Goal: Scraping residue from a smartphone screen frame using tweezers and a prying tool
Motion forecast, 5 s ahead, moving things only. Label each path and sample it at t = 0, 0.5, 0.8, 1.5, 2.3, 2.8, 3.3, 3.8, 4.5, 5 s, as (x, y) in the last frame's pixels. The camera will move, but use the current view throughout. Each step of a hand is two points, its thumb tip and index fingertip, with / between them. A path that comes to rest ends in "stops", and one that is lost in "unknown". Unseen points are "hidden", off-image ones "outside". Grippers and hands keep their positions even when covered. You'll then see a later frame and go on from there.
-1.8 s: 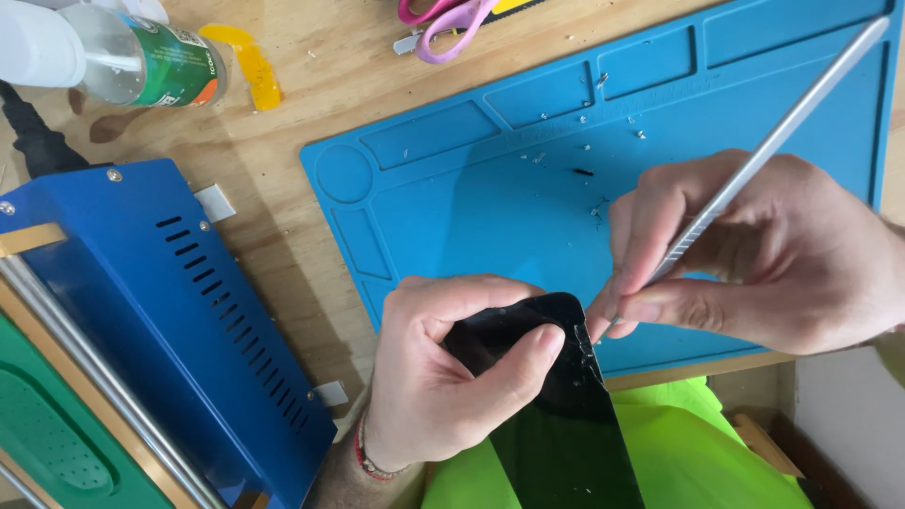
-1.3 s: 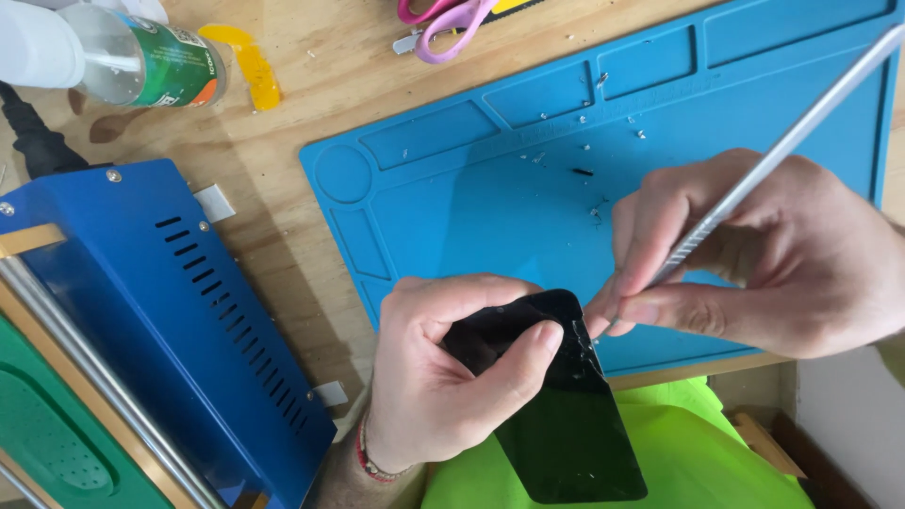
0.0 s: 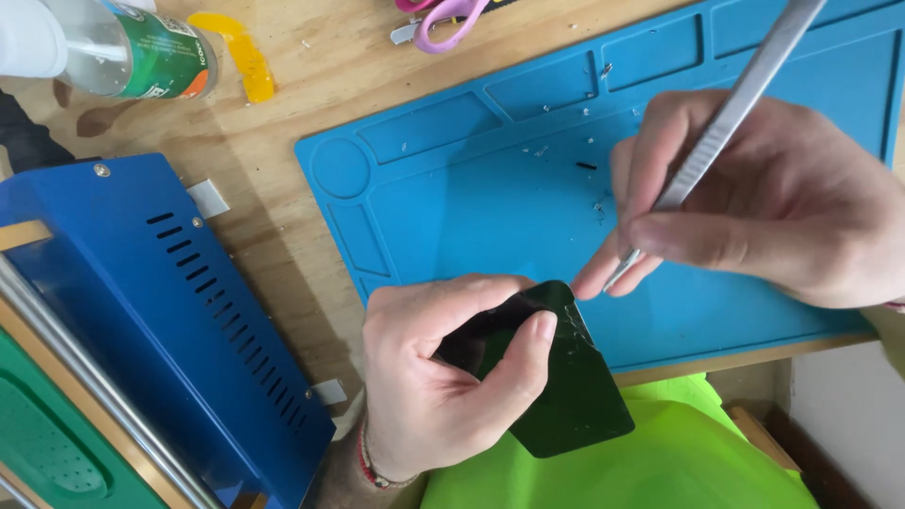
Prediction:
black smartphone screen: (544, 370) (540, 369) (543, 366) (549, 369) (553, 370) (558, 368) (536, 394) (535, 388) (548, 381) (554, 377)
metal scalpel: (724, 127) (745, 93) (756, 86) (804, 144) (821, 98) (814, 172) (619, 355) (622, 351) (588, 320) (582, 298)
left hand: (554, 317)/(545, 303) (549, 313)/(545, 300) (548, 309)/(548, 296) (552, 301)/(556, 293) (550, 298)/(550, 294) (548, 284)/(531, 314) (527, 298)/(537, 268) (530, 301)/(536, 271) (533, 287)/(536, 260) (532, 282)/(538, 251)
right hand: (638, 241)/(638, 233) (661, 155)/(662, 161) (677, 148)/(671, 146) (640, 199)/(646, 170) (619, 266)/(682, 188) (656, 232)/(632, 199) (604, 384)/(628, 381) (606, 372)/(630, 369) (596, 339)/(631, 359) (608, 336)/(635, 352)

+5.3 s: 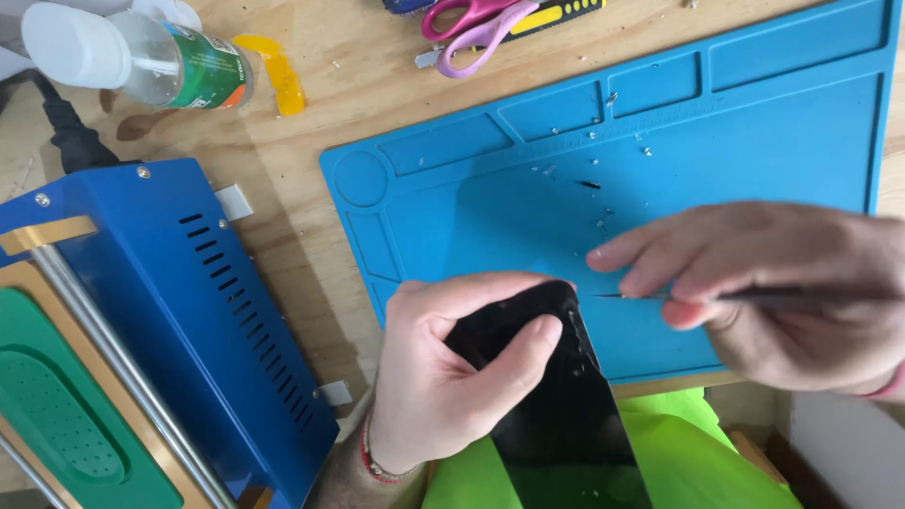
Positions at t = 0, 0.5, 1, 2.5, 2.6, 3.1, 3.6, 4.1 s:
black smartphone screen: (549, 407) (543, 435) (545, 430) (548, 419) stops
metal scalpel: (771, 296) (774, 267) (782, 325) (770, 328) (761, 317) (766, 307) (766, 294) (771, 304)
left hand: (559, 318)/(567, 291) (584, 349)/(606, 338) (581, 340)/(598, 331) (574, 327)/(596, 315) (575, 326)/(592, 315) (577, 329)/(597, 309) (578, 335)/(596, 322) (581, 336)/(599, 320)
right hand: (699, 301)/(665, 311) (653, 335)/(626, 344) (655, 355)/(618, 344) (644, 337)/(609, 329) (646, 330)/(611, 329) (653, 327)/(612, 331) (651, 344)/(621, 333) (656, 338)/(619, 332)

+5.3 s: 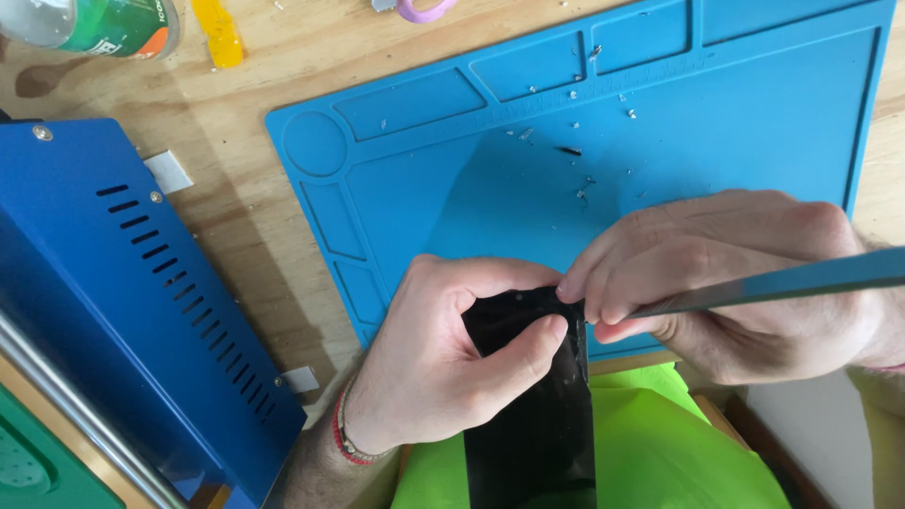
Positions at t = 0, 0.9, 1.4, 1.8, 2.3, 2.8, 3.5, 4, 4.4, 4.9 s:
black smartphone screen: (529, 411) (534, 373) (553, 342) (573, 336) (568, 344) (571, 337) (592, 337) (556, 381) (548, 398) (566, 382)
metal scalpel: (771, 286) (792, 240) (667, 256) (672, 270) (688, 239) (666, 243) (673, 258) (811, 178) (806, 206) (779, 171)
left hand: (562, 317)/(580, 299) (540, 287)/(548, 255) (543, 294)/(539, 251) (564, 296)/(558, 256) (559, 287)/(556, 245) (561, 290)/(553, 246) (589, 300)/(587, 260) (541, 290)/(549, 250) (557, 298)/(576, 277) (555, 280)/(560, 253)
right hand: (645, 320)/(604, 317) (722, 254)/(714, 241) (589, 292)/(575, 250) (589, 282)/(590, 262) (613, 240)/(614, 255) (582, 280)/(571, 274) (614, 267)/(619, 286) (712, 205)/(680, 116) (664, 285)/(668, 261) (656, 241)/(666, 207)

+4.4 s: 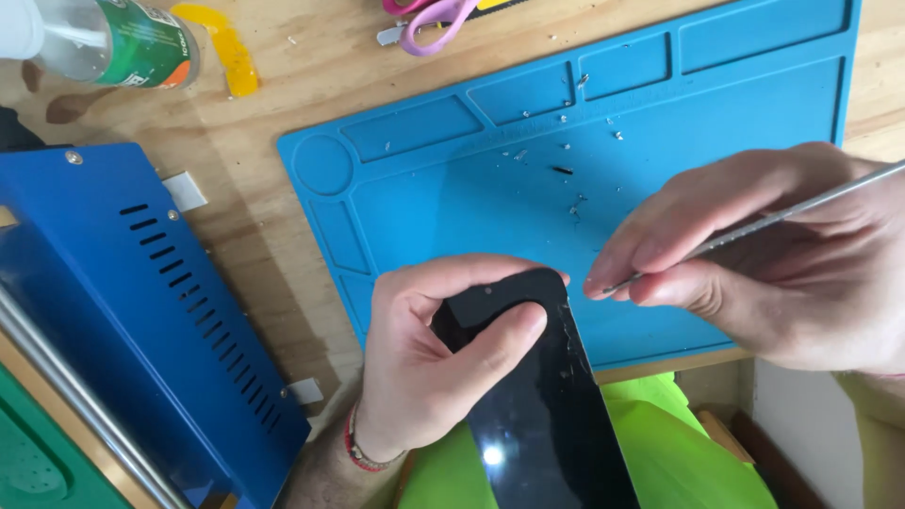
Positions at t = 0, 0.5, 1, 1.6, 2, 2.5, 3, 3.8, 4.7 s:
black smartphone screen: (537, 402) (554, 385) (551, 388) (540, 390) (528, 405) (522, 408) (515, 410) (508, 408) (544, 395)
metal scalpel: (764, 221) (741, 189) (735, 199) (666, 321) (589, 343) (590, 344) (584, 346) (596, 343) (712, 345)
left hand: (545, 307)/(563, 287) (541, 290)/(548, 265) (546, 293)/(556, 269) (539, 298)/(546, 271) (532, 319)/(545, 290) (531, 318)/(548, 293) (535, 326)/(551, 298) (534, 314)/(553, 300) (541, 305)/(548, 277)
right hand: (641, 294)/(644, 272) (635, 254)/(643, 222) (620, 268)/(629, 238) (659, 324)/(640, 322) (598, 366)/(608, 366) (596, 368)/(601, 358) (597, 370)/(598, 368) (618, 369)/(616, 379) (660, 349)/(636, 322)

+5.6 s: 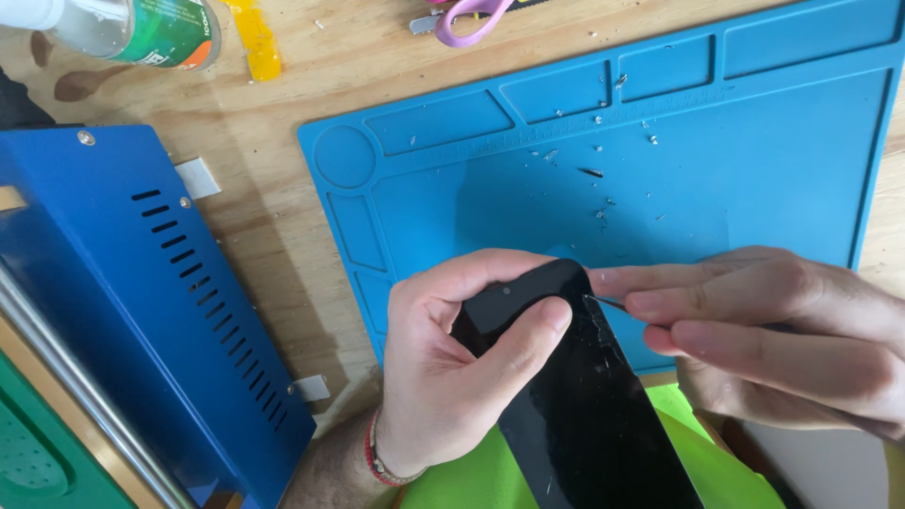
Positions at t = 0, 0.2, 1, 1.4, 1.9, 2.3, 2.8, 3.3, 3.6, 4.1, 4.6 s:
black smartphone screen: (568, 399) (571, 394) (575, 388) (566, 382) (578, 378) (588, 229) (598, 254) (589, 286) (589, 286) (587, 290) (576, 287)
metal scalpel: (735, 351) (737, 350) (792, 289) (863, 253) (825, 180) outside outside outside outside outside outside
left hand: (569, 304)/(572, 281) (566, 299)/(568, 275) (580, 299)/(584, 278) (574, 289)/(576, 267) (583, 273)/(590, 255) (617, 97)/(568, 70) (645, 141)/(606, 156) (640, 179)/(595, 199) (638, 182)/(592, 201) (636, 189)/(596, 207) (625, 186)/(588, 204)
right hand: (672, 366)/(669, 332) (668, 364)/(674, 332) (683, 301)/(668, 301) (685, 291)/(670, 296) (666, 258)/(674, 246) (777, 100)/(768, 99) (771, 111)/(771, 103) (750, 148)/(761, 137) (748, 157)/(759, 150) (755, 153)/(774, 142) (726, 167)/(748, 145)

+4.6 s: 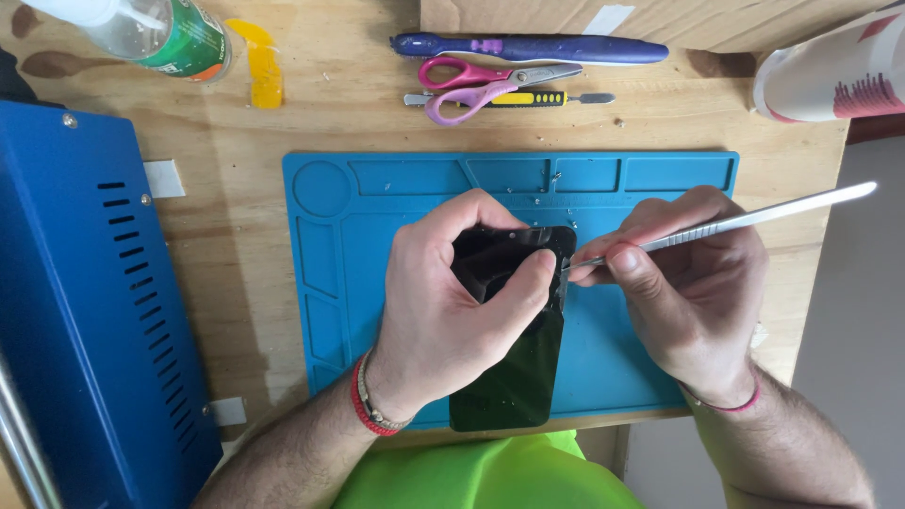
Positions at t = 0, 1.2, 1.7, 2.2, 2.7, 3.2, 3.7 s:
black smartphone screen: (508, 328) (503, 331) (500, 328) (488, 324) (504, 361) (549, 414) (534, 432)
metal scalpel: (721, 226) (707, 225) (702, 226) (721, 189) (737, 172) (529, 190) (521, 176)
left hand: (551, 256)/(523, 266) (547, 254)/(519, 265) (540, 251)/(518, 262) (528, 245)/(493, 252) (553, 277)/(517, 286) (613, 344)/(583, 345) (604, 359)/(577, 364)
right hand: (617, 255)/(631, 243) (616, 263)/(629, 246) (611, 269)/(624, 249) (653, 223)/(651, 221) (592, 223)/(642, 198) (610, 172)/(610, 179) (659, 154)/(622, 125)

